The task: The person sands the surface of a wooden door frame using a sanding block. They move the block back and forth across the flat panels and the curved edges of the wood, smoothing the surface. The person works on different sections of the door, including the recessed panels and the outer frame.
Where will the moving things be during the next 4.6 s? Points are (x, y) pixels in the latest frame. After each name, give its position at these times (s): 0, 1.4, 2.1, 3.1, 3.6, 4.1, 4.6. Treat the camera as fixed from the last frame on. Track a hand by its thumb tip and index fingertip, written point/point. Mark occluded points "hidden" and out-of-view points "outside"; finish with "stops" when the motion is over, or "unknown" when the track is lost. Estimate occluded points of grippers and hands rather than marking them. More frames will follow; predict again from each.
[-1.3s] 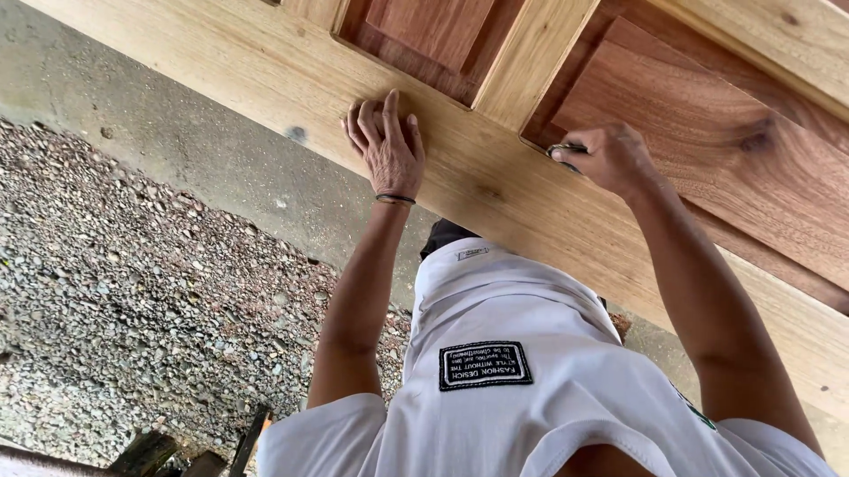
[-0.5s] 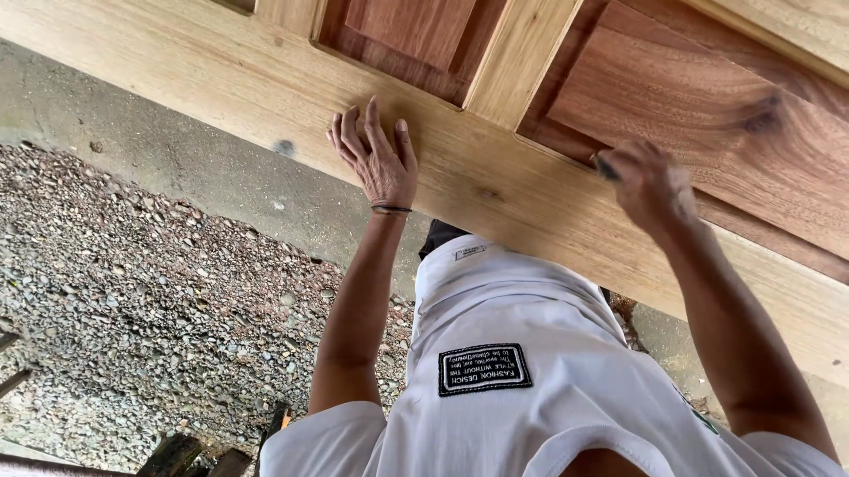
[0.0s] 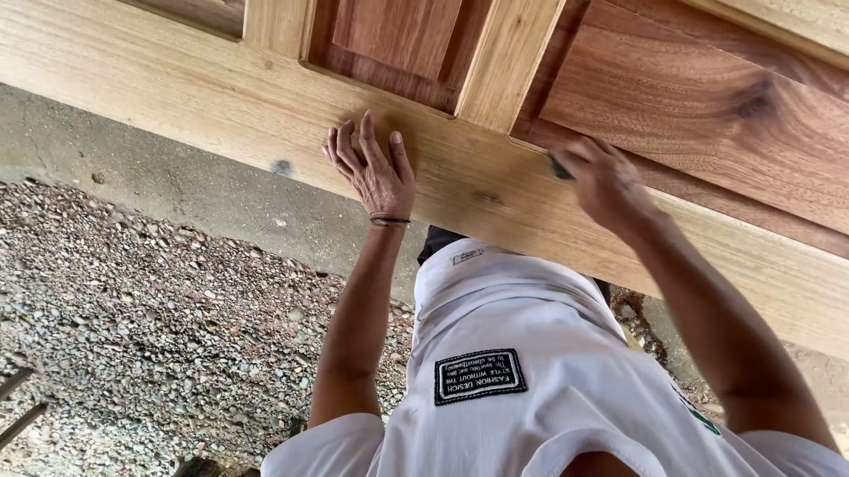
small dark sanding block: (560, 166) (656, 197) (721, 209) (657, 191) (612, 186) (581, 173) (549, 151)
left hand: (395, 134)/(369, 112) (592, 182)/(584, 154) (622, 216)/(613, 198) (587, 229)/(575, 210) (581, 231)/(572, 217) stops
right hand: (575, 174)/(555, 158) (672, 208)/(651, 196) (728, 213)/(725, 199) (666, 189)/(649, 186) (625, 180)/(594, 177) (603, 175)/(578, 158) (594, 171)/(592, 150)

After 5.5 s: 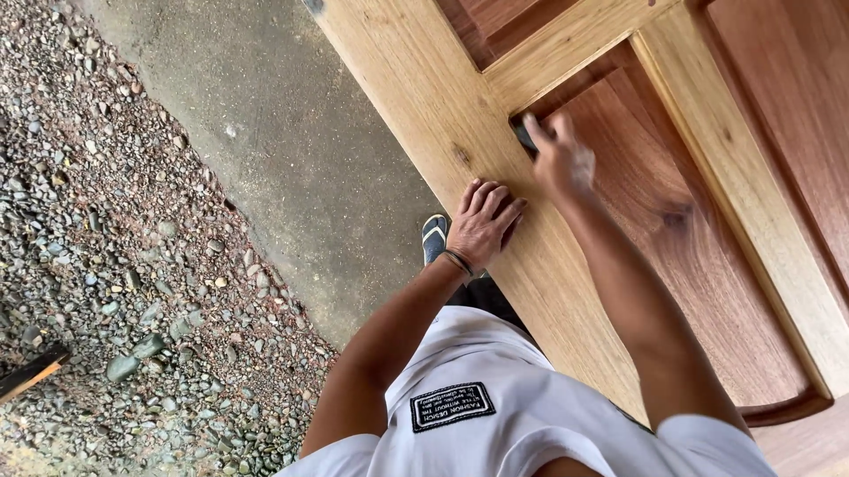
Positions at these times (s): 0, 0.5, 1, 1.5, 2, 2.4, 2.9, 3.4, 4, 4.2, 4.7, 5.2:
small dark sanding block: (524, 135) (545, 169) (534, 157) (617, 283) (602, 246) (536, 158) (655, 344) (621, 283) (627, 284) (643, 310) (547, 158) (529, 148)
left hand: (521, 215)/(525, 202) (523, 214)/(526, 203) (524, 213)/(529, 201) (524, 214)/(532, 201) (527, 217)/(536, 203) (530, 216)/(537, 202) (534, 220)/(540, 207) (535, 217)/(540, 203) (542, 226)/(538, 203) (542, 223)/(537, 201) (536, 221)/(532, 196) (530, 222)/(526, 197)
right hand: (552, 162)/(533, 129) (571, 183)/(551, 156) (547, 159)/(531, 141) (636, 289)/(615, 264) (609, 248)/(602, 234) (554, 183)/(549, 149) (663, 343)/(655, 334) (634, 293)/(622, 268) (639, 287)/(628, 267) (653, 315)/(642, 294) (560, 159)/(565, 138) (601, 222)/(596, 199)

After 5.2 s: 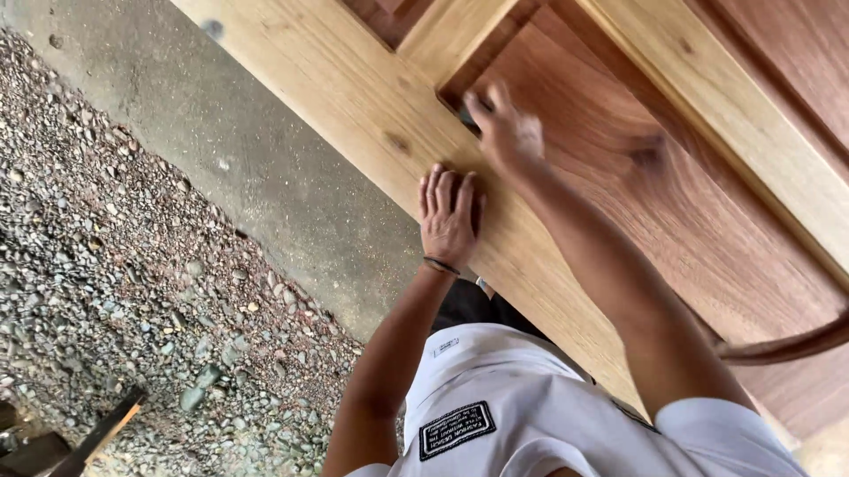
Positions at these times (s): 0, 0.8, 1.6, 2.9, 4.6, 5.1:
small dark sanding block: (470, 117) (505, 147) (662, 248) (603, 214) (593, 216) (490, 96)
left hand: (484, 195)/(473, 171) (455, 159)/(456, 147) (598, 273)/(599, 251) (535, 180)/(532, 148) unknown
right hand: (566, 176)/(551, 154) (524, 142)/(511, 125) (675, 259)/(670, 238) (611, 224)/(612, 230) (612, 236)/(596, 202) (519, 113)/(493, 86)

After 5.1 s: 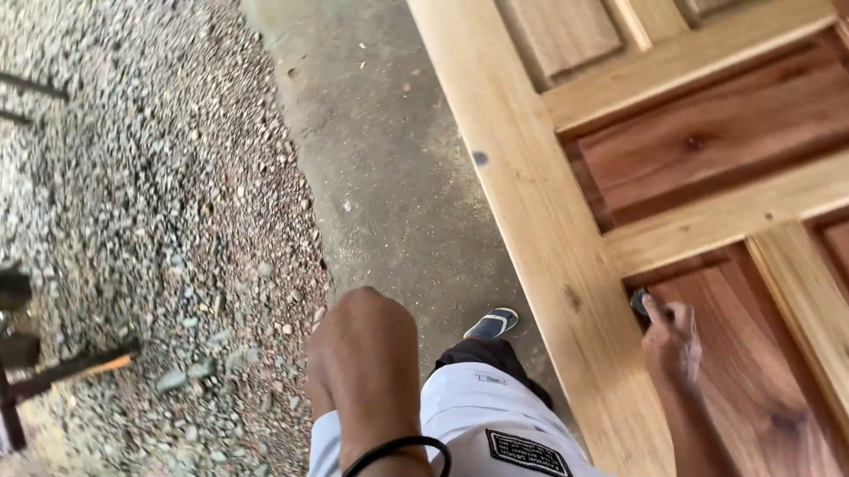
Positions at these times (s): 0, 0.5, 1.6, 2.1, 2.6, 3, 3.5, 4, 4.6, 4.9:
small dark sanding block: (641, 306) (663, 366) (700, 456) outside outside outside outside (709, 437) outside outside
right hand: (660, 331)/(649, 302) (678, 371)/(663, 344) outside/(707, 454) outside outside outside outside outside outside outside

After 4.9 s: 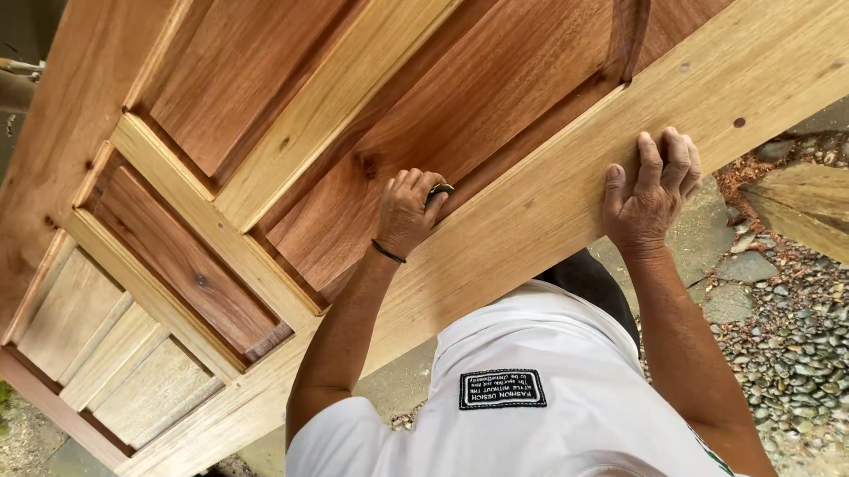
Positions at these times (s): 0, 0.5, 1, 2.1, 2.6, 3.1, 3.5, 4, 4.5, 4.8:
small dark sanding block: (439, 192) (531, 140) (493, 171) (530, 124) (548, 112) (523, 151) (498, 188) (545, 153) (514, 174) (510, 173)
left hand: (447, 192)/(442, 183) (543, 132)/(530, 124) (511, 163)/(495, 154) (547, 116)/(533, 111) (562, 114)/(549, 101) (524, 150)/(523, 150) (504, 204)/(501, 174) (551, 164)/(556, 134) (501, 193)/(516, 164) (517, 189)/(520, 165)

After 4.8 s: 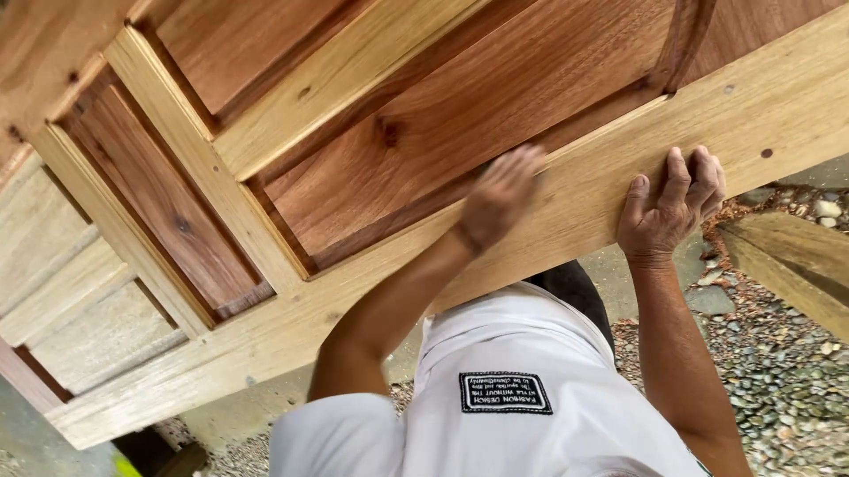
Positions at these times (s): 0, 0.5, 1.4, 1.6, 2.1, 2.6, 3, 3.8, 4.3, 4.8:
small dark sanding block: (533, 163) (483, 183) (354, 247) (496, 171) (497, 172) (408, 215) (326, 262) (639, 97) (599, 48) (647, 31)
left hand: (537, 181)/(546, 156) (494, 197)/(511, 172) (359, 260)/(360, 244) (492, 198)/(511, 172) (485, 208)/(499, 173) (418, 233)/(423, 211) (338, 268)/(340, 250) (629, 125)/(657, 96) (603, 87)/(623, 50) (647, 57)/(675, 17)
right hand: (642, 175)/(672, 152) (643, 177)/(673, 154) (612, 183)/(642, 160) (624, 175)/(654, 152) (635, 174)/(664, 149) (613, 184)/(642, 159) (633, 178)/(656, 160) (695, 164)/(722, 130) (727, 150)/(751, 113) (729, 151)/(751, 112)

